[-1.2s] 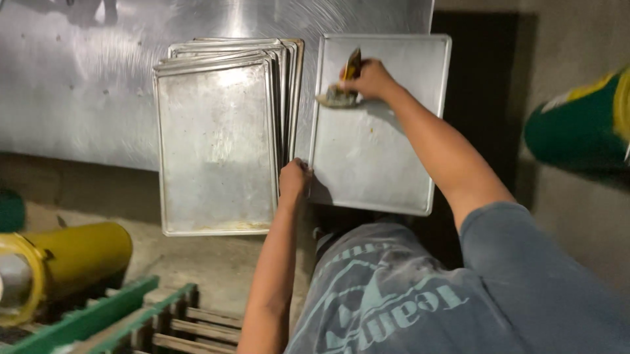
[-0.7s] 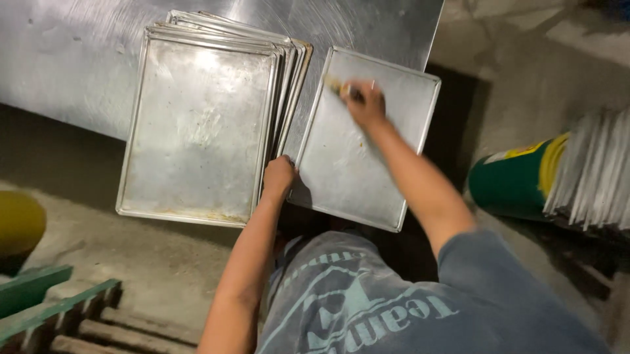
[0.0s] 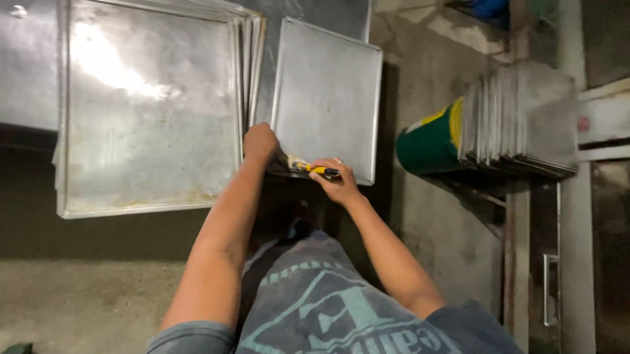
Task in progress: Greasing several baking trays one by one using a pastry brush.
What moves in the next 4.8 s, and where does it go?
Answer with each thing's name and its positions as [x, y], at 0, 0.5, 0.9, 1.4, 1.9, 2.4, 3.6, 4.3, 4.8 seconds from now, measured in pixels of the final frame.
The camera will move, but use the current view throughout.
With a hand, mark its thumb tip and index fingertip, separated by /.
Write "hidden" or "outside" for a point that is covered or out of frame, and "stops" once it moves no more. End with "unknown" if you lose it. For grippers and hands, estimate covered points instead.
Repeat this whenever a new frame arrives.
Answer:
yellow-handled pastry brush: [312, 168] [299, 170] [295, 116] [320, 24] [305, 129] [328, 91] [379, 68] [374, 107] [346, 154]
left hand: [272, 139]/[268, 138] [253, 135]/[250, 135] [236, 133]/[233, 134] [229, 130]/[227, 129] [232, 124]/[229, 123] [239, 126]/[235, 125] [261, 131]/[259, 129] stops
right hand: [312, 175]/[313, 168] [298, 173]/[299, 165] [294, 122]/[294, 117] [314, 26]/[317, 23] [313, 139]/[309, 131] [327, 94]/[326, 91] [378, 73]/[379, 69] [371, 110]/[374, 106] [348, 158]/[349, 150]

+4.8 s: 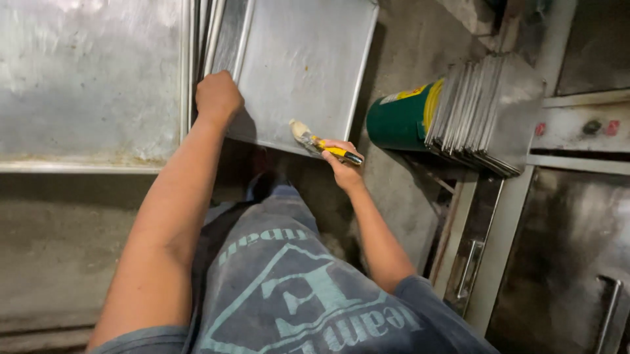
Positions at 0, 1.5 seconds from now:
yellow-handled pastry brush: [325, 147] [264, 93]
right hand: [326, 152]/[329, 144] [273, 103]/[267, 94]

